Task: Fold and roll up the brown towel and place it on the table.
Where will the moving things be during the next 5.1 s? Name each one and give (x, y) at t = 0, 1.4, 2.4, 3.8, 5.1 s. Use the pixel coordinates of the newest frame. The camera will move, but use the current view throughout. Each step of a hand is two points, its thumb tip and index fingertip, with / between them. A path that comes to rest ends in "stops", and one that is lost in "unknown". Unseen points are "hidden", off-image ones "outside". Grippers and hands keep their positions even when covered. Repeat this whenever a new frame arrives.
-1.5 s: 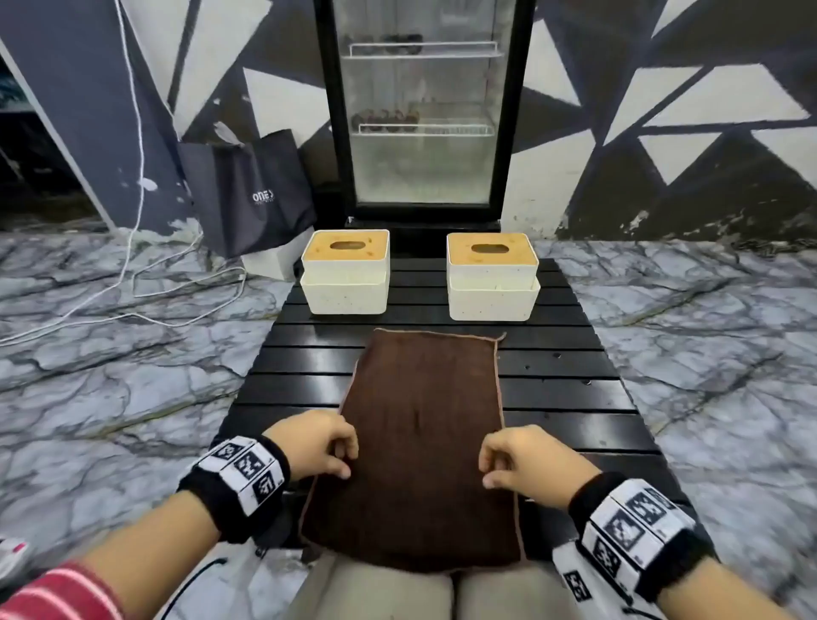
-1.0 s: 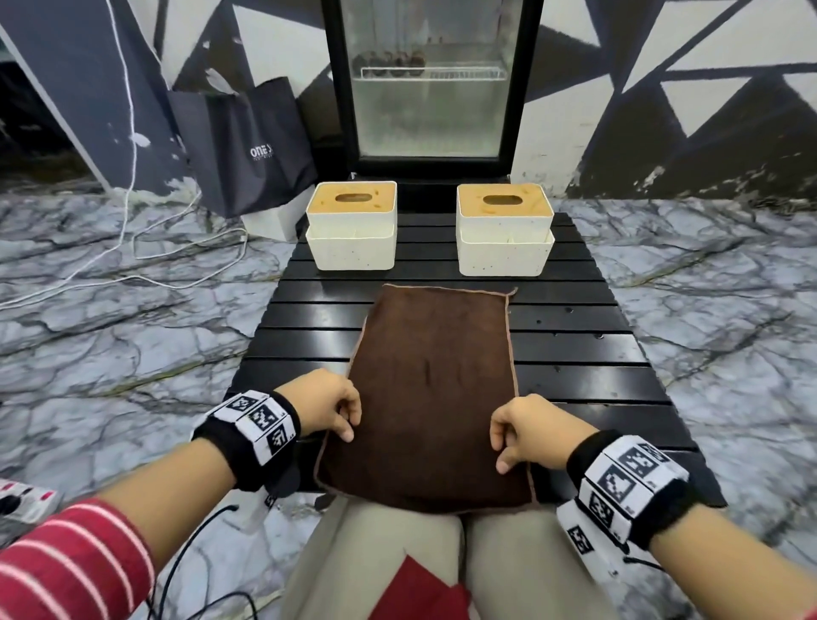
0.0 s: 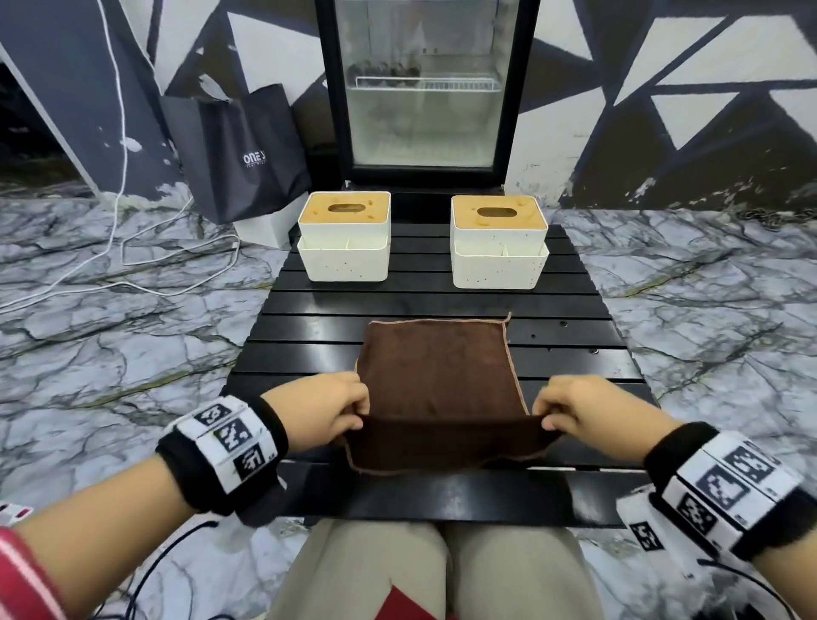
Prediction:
brown towel: (440, 399) (438, 354) (453, 380) (456, 368) (403, 365)
left hand: (364, 413)/(365, 406) (395, 384)/(389, 371) (363, 396)/(373, 394) (392, 372)/(391, 361) (393, 371)/(392, 357)
right hand: (539, 412)/(531, 411) (492, 389)/(491, 370) (543, 406)/(531, 403) (513, 368)/(522, 347) (414, 354)/(424, 347)

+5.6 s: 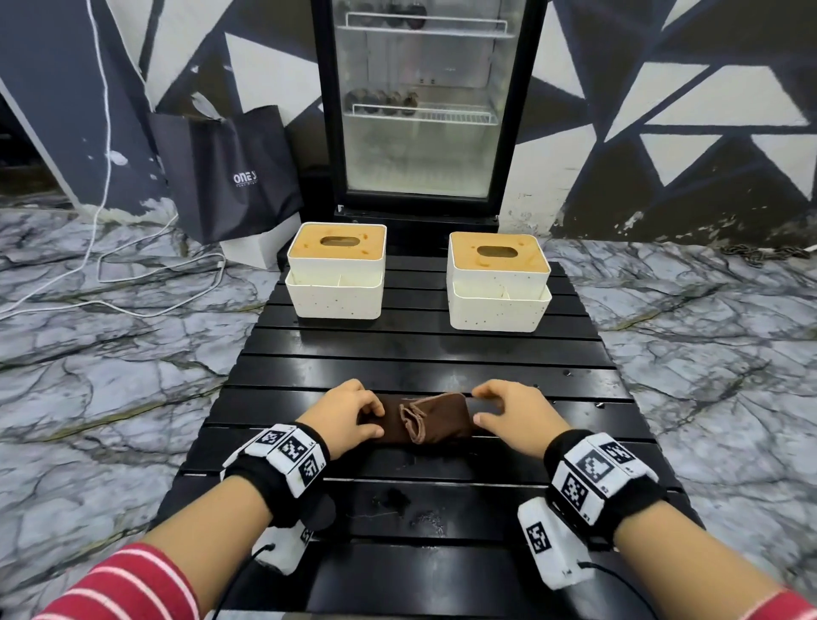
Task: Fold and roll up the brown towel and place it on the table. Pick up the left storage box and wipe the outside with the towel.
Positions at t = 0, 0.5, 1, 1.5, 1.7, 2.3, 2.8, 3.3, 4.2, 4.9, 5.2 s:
brown towel: (424, 419) (417, 419) (433, 417) (475, 422) (471, 423) (467, 424) (452, 428) (436, 433) (564, 509) hidden hidden
left hand: (385, 427)/(383, 410) (382, 422)/(354, 406) (410, 410)/(404, 399) (477, 434)/(471, 407) (465, 434)/(477, 403) (461, 454)/(470, 391) (412, 458)/(404, 395) (413, 460)/(405, 398) (516, 527)/(505, 451) (476, 489)/(476, 419) (384, 388)/(385, 326)
right hand: (474, 416)/(472, 391) (478, 477)/(496, 410) (478, 477)/(496, 411) (478, 478)/(497, 411) (478, 479)/(497, 412) (479, 454)/(496, 399) (428, 435)/(405, 423) (438, 451)/(414, 417) (568, 527)/(542, 486) (522, 488)/(517, 415) (446, 390)/(442, 333)

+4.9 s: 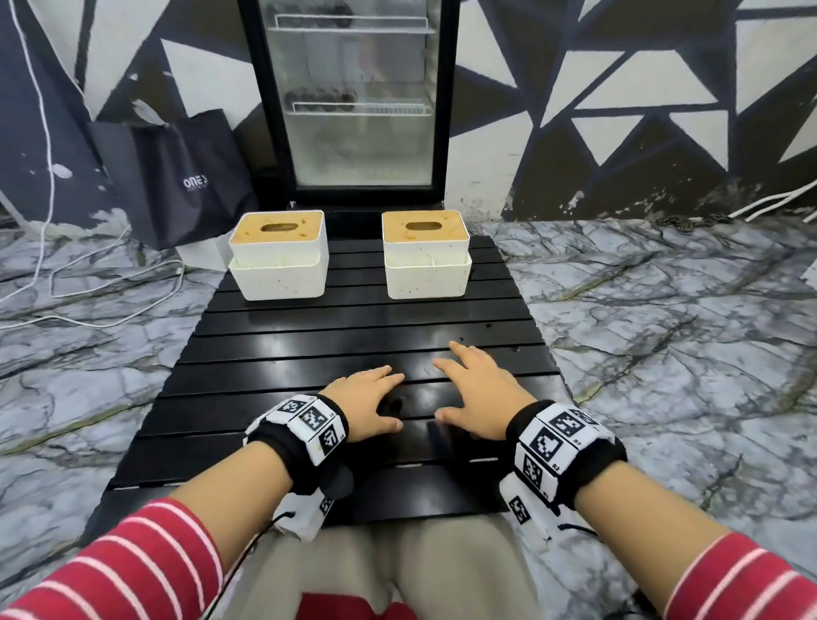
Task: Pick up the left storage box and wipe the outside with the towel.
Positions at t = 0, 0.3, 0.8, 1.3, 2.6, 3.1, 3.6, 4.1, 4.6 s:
brown towel: hidden hidden hidden hidden (512, 416) (512, 416) (495, 424) (478, 433) (475, 430)
white storage box with wooden lid: (280, 254) (280, 254) (278, 253) (282, 257) (358, 362) (378, 384) stops
left hand: (401, 423)/(403, 368) (318, 348)/(318, 295) (256, 289)/(243, 238) (255, 283)/(247, 241) (316, 421)/(311, 363) (335, 457)/(331, 392) (378, 405)/(344, 370) (453, 394)/(439, 343) (452, 381)/(440, 334)
right hand: (433, 412)/(430, 356) (368, 340)/(365, 294) (294, 273)/(300, 232) (304, 271)/(303, 233) (394, 402)/(392, 344) (421, 433)/(417, 370) (457, 412)/(462, 351) (475, 440)/(455, 404) (474, 436)/(456, 410)

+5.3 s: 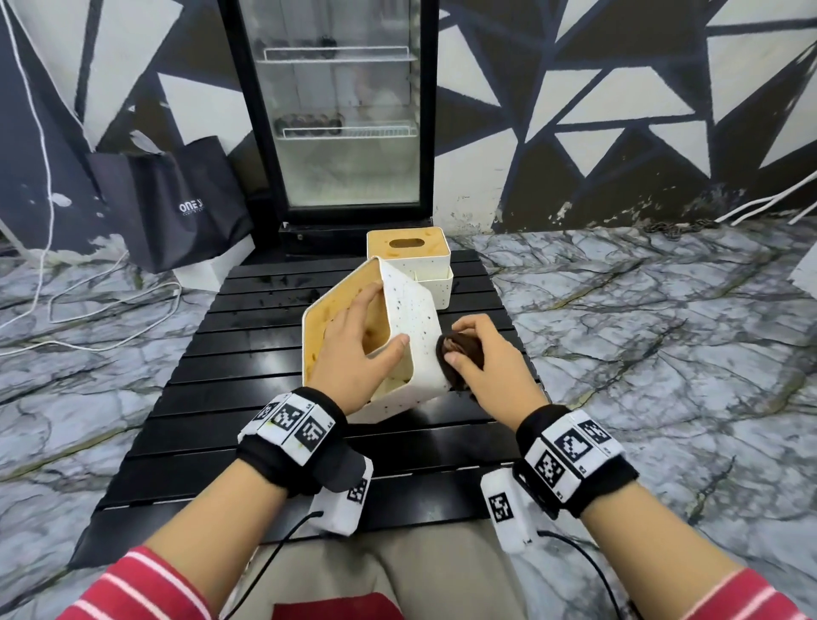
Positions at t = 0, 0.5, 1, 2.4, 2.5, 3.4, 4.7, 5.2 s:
brown towel: (460, 354) (442, 358) (433, 362) (417, 350) (427, 347) (416, 345) stops
white storage box with wooden lid: (377, 340) (358, 350) (344, 353) (347, 346) (348, 348) (358, 344) stops
left hand: (404, 337)/(382, 281) (378, 342)/(353, 290) (375, 359)/(322, 287) (379, 362)/(338, 279) (379, 364)/(339, 280) (394, 358)/(359, 274) (390, 360)/(356, 275) (379, 352)/(348, 275)
right hand: (448, 357)/(449, 335) (429, 356)/(423, 338) (414, 361)/(409, 336) (410, 352)/(402, 325) (418, 348)/(408, 321) (408, 342)/(395, 317) (404, 340)/(396, 311) (413, 340)/(404, 311)

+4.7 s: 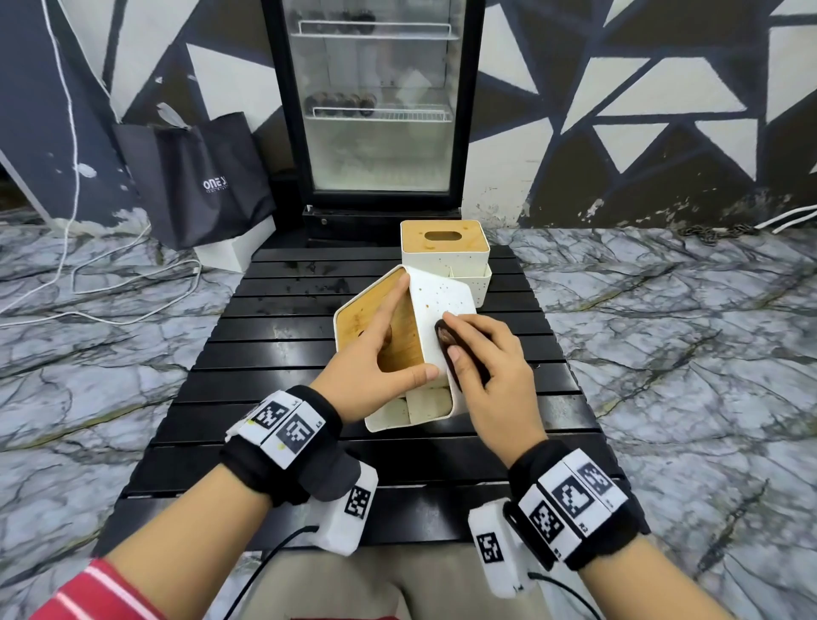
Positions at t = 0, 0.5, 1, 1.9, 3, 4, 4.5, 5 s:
brown towel: (457, 346) (459, 344) (466, 328) (447, 329) (469, 334) (446, 337) (438, 330) (425, 323)
left hand: (439, 367)/(405, 271) (428, 358)/(395, 271) (420, 362)/(399, 275) (429, 364)/(405, 273) (434, 351)/(397, 269) (438, 350)/(403, 270) (429, 352)/(403, 271) (431, 353)/(397, 270)
right hand: (455, 346)/(446, 314) (463, 347)/(454, 314) (467, 330)/(458, 298) (445, 330)/(435, 295) (468, 337)/(460, 303) (446, 339)/(430, 304) (438, 329)/(422, 295) (427, 325)/(407, 291)

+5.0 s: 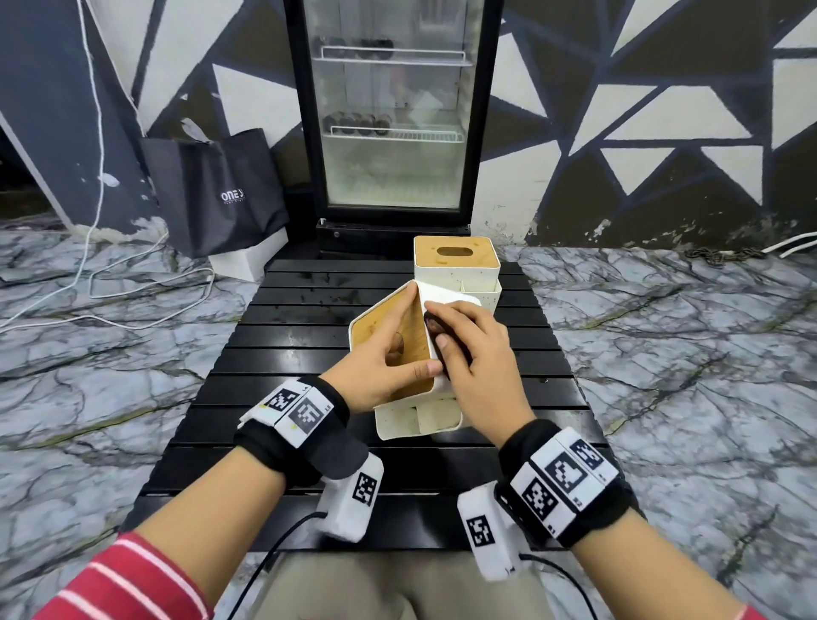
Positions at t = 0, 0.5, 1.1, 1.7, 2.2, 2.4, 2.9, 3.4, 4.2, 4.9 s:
brown towel: (442, 334) (442, 325) (484, 350) (454, 380) (441, 346) (443, 317) (475, 318) (492, 367) (495, 369) (470, 369)
white storage box with wooden lid: (414, 359) (413, 361) (423, 359) (418, 360) (421, 364) (423, 364) (426, 377) (417, 372) (422, 362) (426, 359)
left hand: (447, 363)/(415, 283) (447, 372)/(422, 283) (442, 370)/(418, 283) (435, 366)/(406, 283) (446, 379)/(420, 288) (447, 380)/(421, 290) (427, 404)/(399, 288) (434, 416)/(429, 330) (441, 386)/(409, 301) (451, 387)/(423, 299)
right hand: (444, 335)/(425, 302) (446, 321)/(431, 288) (483, 354)/(475, 324) (455, 384)/(440, 346) (443, 349)/(431, 312) (444, 319)/(432, 284) (473, 316)/(456, 287) (486, 357)/(472, 329) (485, 364)/(478, 346) (459, 367)/(449, 343)

